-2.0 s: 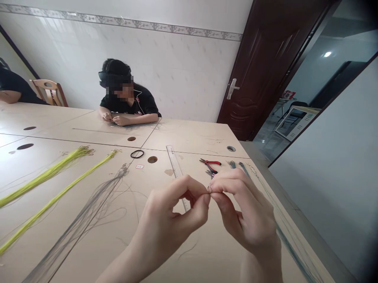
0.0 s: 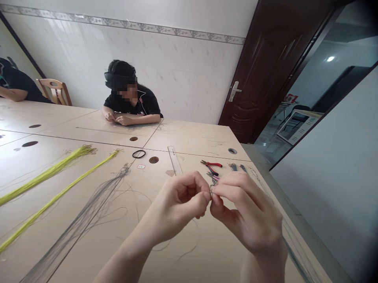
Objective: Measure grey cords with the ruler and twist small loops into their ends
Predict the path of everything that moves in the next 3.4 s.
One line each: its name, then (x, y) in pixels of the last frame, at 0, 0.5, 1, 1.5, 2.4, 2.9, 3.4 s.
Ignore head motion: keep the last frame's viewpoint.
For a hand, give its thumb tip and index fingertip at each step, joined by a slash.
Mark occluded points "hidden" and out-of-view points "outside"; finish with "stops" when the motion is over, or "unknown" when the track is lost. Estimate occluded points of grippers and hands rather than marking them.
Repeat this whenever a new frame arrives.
left hand: (209, 193)/(206, 204) (208, 188)/(205, 200) (213, 191)/(209, 203) (211, 189)/(207, 201) (210, 190)/(214, 201) (203, 197)/(206, 205) (200, 193)/(202, 203)
right hand: (211, 197)/(214, 202) (215, 195)/(215, 194) (216, 199)/(217, 202) (220, 195)/(217, 193) (216, 192)/(217, 197) (216, 191)/(214, 197) (218, 194)/(220, 197)

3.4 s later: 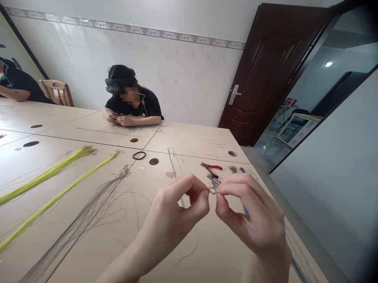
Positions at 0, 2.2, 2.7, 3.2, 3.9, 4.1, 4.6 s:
clear plastic ruler: (179, 175) (179, 175) (183, 172) (185, 170) (194, 110) (180, 89) (222, 127)
thin grey cord with looped end: (211, 190) (185, 175) (190, 174) (182, 167) (203, 184) (191, 172) (190, 177)
left hand: (201, 195)/(203, 204) (178, 180)/(183, 192) (183, 179)/(188, 188) (177, 169)/(183, 175) (200, 183)/(207, 192) (187, 172)/(195, 182) (185, 174)/(195, 184)

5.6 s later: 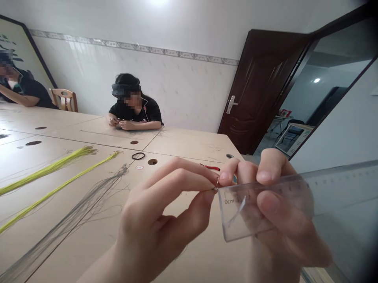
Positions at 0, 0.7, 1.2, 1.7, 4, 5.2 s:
thin grey cord with looped end: (216, 189) (217, 217) (217, 217) hidden (209, 187) (223, 220)
left hand: (202, 189)/(213, 199) (198, 215)/(221, 235) (200, 215)/(225, 231) unknown

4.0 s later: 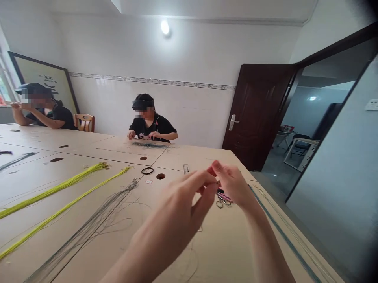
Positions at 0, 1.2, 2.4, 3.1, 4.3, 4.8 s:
thin grey cord with looped end: (218, 183) (230, 198) (236, 209) (239, 215) stops
left hand: (212, 188)/(218, 194) (213, 200)/(227, 211) (216, 205)/(234, 222) (223, 211)/(243, 233) (220, 214)/(234, 233) (218, 213)/(232, 230)
right hand: (213, 161)/(207, 180) (237, 200)/(233, 211) (239, 211)/(241, 218) (244, 210)/(245, 222) (241, 210)/(239, 222) (237, 212)/(239, 219)

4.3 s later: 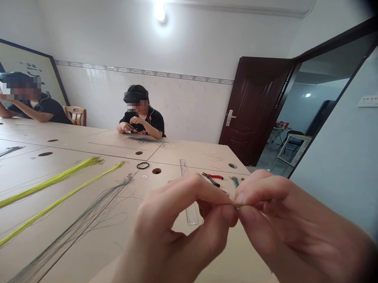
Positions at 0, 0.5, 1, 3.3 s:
left hand: (217, 208)/(234, 228) (215, 207)/(231, 225) (211, 201)/(230, 218) (210, 203)/(225, 221)

